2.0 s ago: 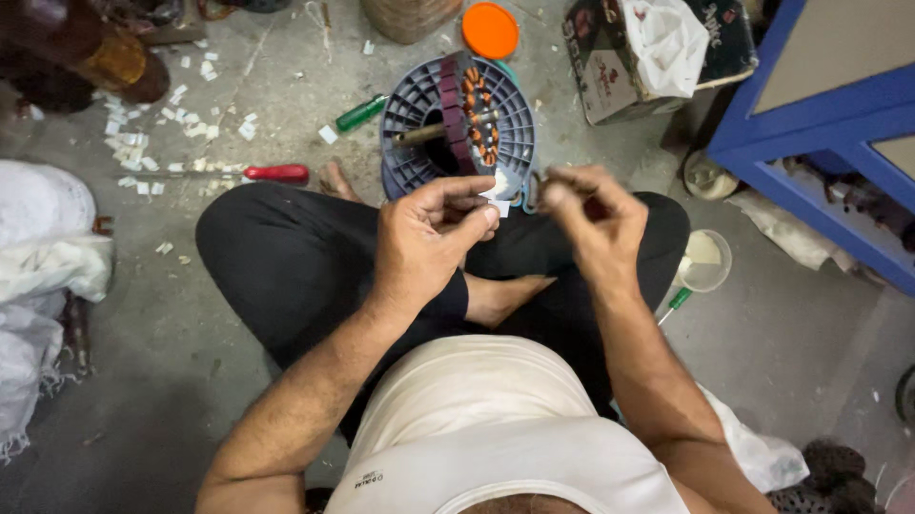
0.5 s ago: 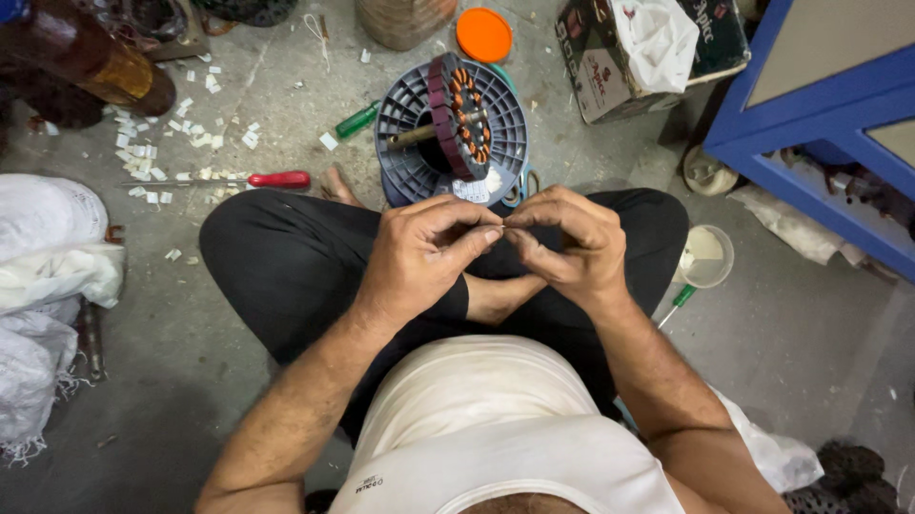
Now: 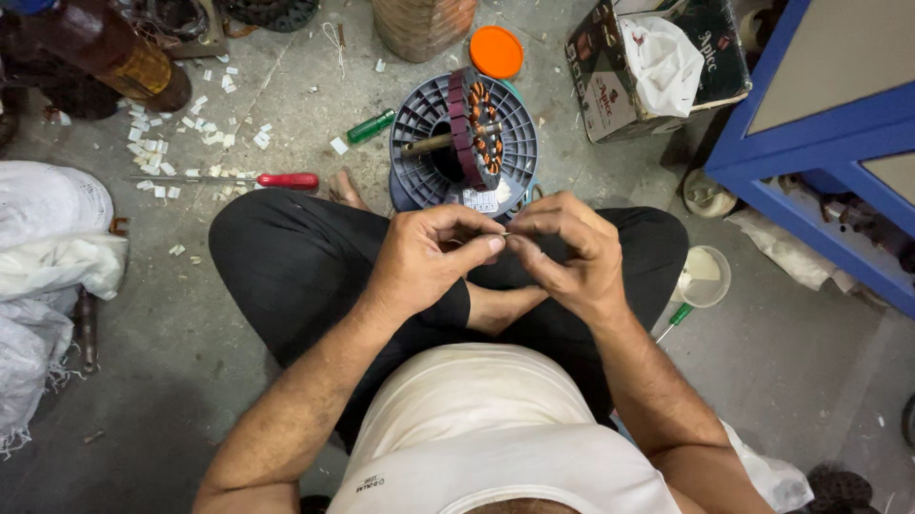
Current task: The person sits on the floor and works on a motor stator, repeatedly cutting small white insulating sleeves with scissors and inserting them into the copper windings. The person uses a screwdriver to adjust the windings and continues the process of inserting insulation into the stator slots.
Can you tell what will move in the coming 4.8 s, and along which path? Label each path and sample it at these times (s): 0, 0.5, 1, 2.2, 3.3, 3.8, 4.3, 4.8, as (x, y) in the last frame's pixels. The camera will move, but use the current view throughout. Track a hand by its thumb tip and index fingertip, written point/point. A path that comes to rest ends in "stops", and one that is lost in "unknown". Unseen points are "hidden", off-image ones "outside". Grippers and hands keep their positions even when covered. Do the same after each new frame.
purple motor stator with copper windings: (475, 130) (475, 130) (475, 130) (458, 118) stops
small white insulating sleeve: (506, 236) (496, 238) (494, 216) (445, 122) (444, 114) (437, 120) (432, 120) hidden
left hand: (499, 243)/(500, 229) (488, 243)/(488, 231) (481, 229)/(478, 212) (429, 144)/(428, 60) (427, 132)/(425, 64) (416, 134)/(407, 101) (420, 134)/(414, 116) (422, 131)/(421, 118)
right hand: (512, 241)/(516, 219) (507, 250)/(504, 228) (502, 234)/(499, 213) (457, 143)/(457, 124) (455, 138)/(456, 119) (457, 136)/(441, 114) (441, 124)/(442, 109) (446, 125)/(451, 105)

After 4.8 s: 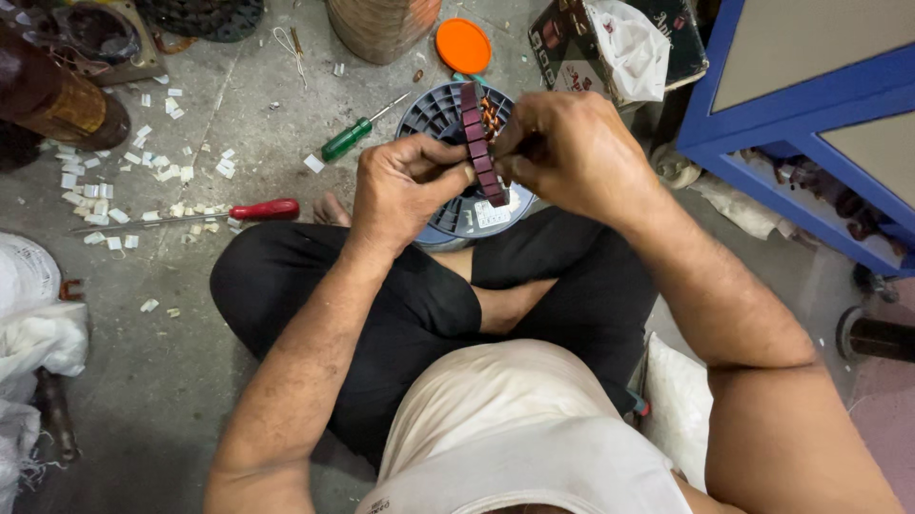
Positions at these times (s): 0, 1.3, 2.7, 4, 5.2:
purple motor stator with copper windings: (483, 143) (511, 148) (499, 149) (487, 149) (492, 145)
left hand: (470, 170)/(466, 156) (550, 217)/(543, 100) (514, 195)/(497, 113) (491, 191)/(493, 116) (559, 276)/(557, 252)
right hand: (504, 165)/(510, 145) (668, 249)/(668, 234) (675, 246)/(676, 243) (519, 185)/(521, 169) (573, 262)/(574, 228)

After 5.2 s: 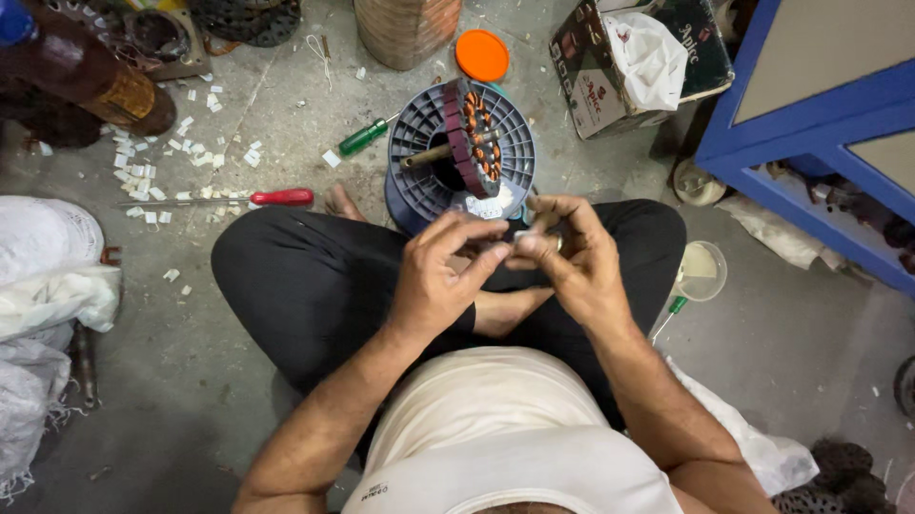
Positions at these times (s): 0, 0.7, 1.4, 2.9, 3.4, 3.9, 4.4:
blue-handled scissors: (539, 187) (539, 187) (539, 187) (591, 258) (579, 264) (601, 225) (524, 215)
small white insulating sleeve: (520, 241) (546, 250) (552, 258) (586, 195) (587, 194) (582, 208) (527, 247)
left hand: (503, 251)/(501, 227) (535, 254)/(537, 243) (540, 266)/(538, 258) (584, 200)/(581, 184) (587, 196)/(585, 184) (576, 213)/(579, 197) (519, 256)/(520, 237)
right hand: (527, 244)/(531, 211) (558, 254)/(558, 242) (559, 265)/(560, 251) (587, 320)/(580, 245) (575, 326)/(577, 253) (577, 264)/(598, 204) (516, 193)/(519, 189)

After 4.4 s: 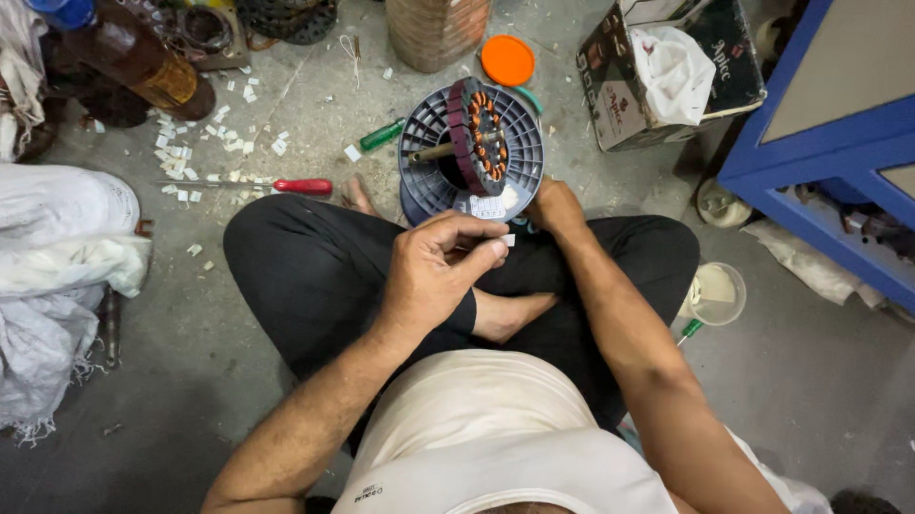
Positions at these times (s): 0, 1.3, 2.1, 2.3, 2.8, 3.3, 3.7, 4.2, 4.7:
blue-handled scissors: (529, 218) (544, 190) (544, 190) (544, 190) (544, 190) (544, 190) (544, 190) hidden hidden
small white insulating sleeve: (508, 240) (543, 253) (541, 254) (535, 247) (518, 246) (506, 242) (500, 232) (472, 156) (449, 134)
left hand: (499, 248)/(502, 229) (535, 258)/(534, 249) (533, 260)/(533, 245) (530, 253)/(530, 238) (509, 251)/(510, 238) (497, 247)/(496, 235) (491, 238)/(492, 224) (426, 158)/(425, 105) (431, 156)/(425, 73)
right hand: (522, 196)/(527, 193) (554, 262)/(558, 251) (545, 263)/(551, 249) (543, 256)/(545, 241) (525, 248)/(528, 234) (519, 253)/(517, 235) (511, 243)/(512, 230) (480, 173)/(480, 147) (457, 148)/(461, 135)

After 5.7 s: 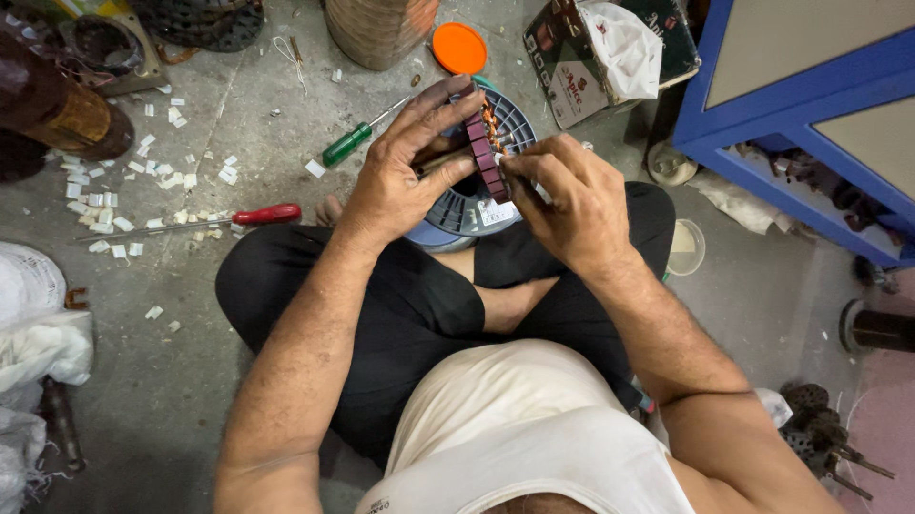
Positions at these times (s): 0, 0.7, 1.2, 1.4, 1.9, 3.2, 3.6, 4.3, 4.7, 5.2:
left hand: (477, 171)/(479, 102) (470, 166)/(469, 100) (469, 165)/(457, 108) (468, 177)/(457, 152) (472, 169)/(462, 152) (509, 215)/(486, 91) (555, 208)/(531, 88) (535, 190)/(538, 109) (514, 183)/(522, 117) (512, 181)/(519, 115)
right hand: (510, 183)/(513, 163) (488, 177)/(498, 161) (509, 169)/(502, 146) (512, 166)/(500, 148) (503, 160)/(512, 153) (682, 204)/(690, 196) (675, 259)/(672, 247) (672, 246)/(668, 236) (674, 245)/(678, 238) (697, 222)/(699, 219)

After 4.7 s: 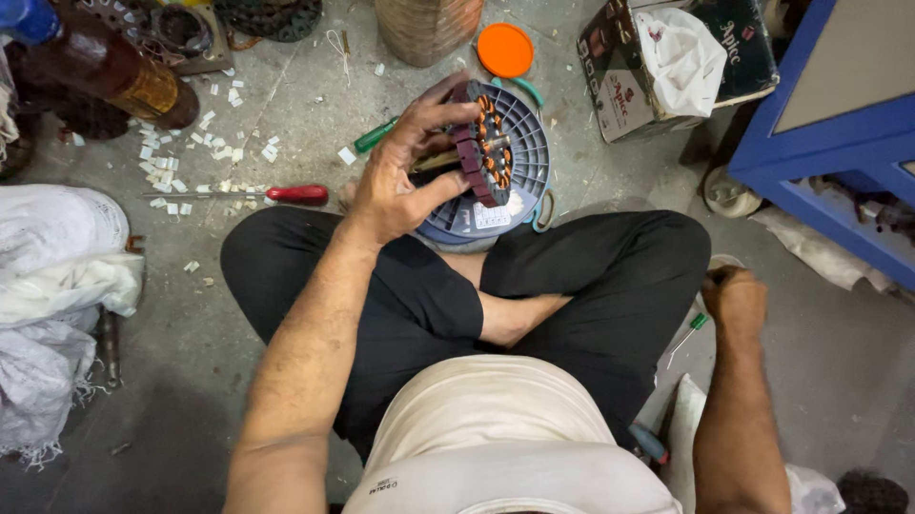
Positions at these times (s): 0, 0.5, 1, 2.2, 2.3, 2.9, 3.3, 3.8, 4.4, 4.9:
blue-handled scissors: (548, 188) (548, 188) (548, 188) (548, 188) (548, 188) (548, 188) (548, 188) (559, 181) (572, 189) (620, 294)
small white insulating sleeve: hidden hidden hidden hidden hidden hidden (530, 275) (559, 282) (594, 256) (611, 225)
left hand: (465, 186)/(468, 118) (462, 184)/(463, 116) (453, 186)/(453, 119) (433, 176)/(441, 122) (435, 169)/(443, 121) (431, 182)/(427, 136) (529, 281)/(527, 264) (551, 287)/(548, 279) (589, 262)/(587, 242) (608, 229)/(605, 212)
right hand: (704, 282)/(710, 276) (724, 260)/(728, 257) (516, 189)/(519, 170) (469, 154)/(481, 168) (467, 153)/(481, 165) (531, 184)/(524, 170) (533, 284)/(550, 252) (536, 217)/(548, 204) (543, 213)/(577, 185) (609, 362)/(604, 273)

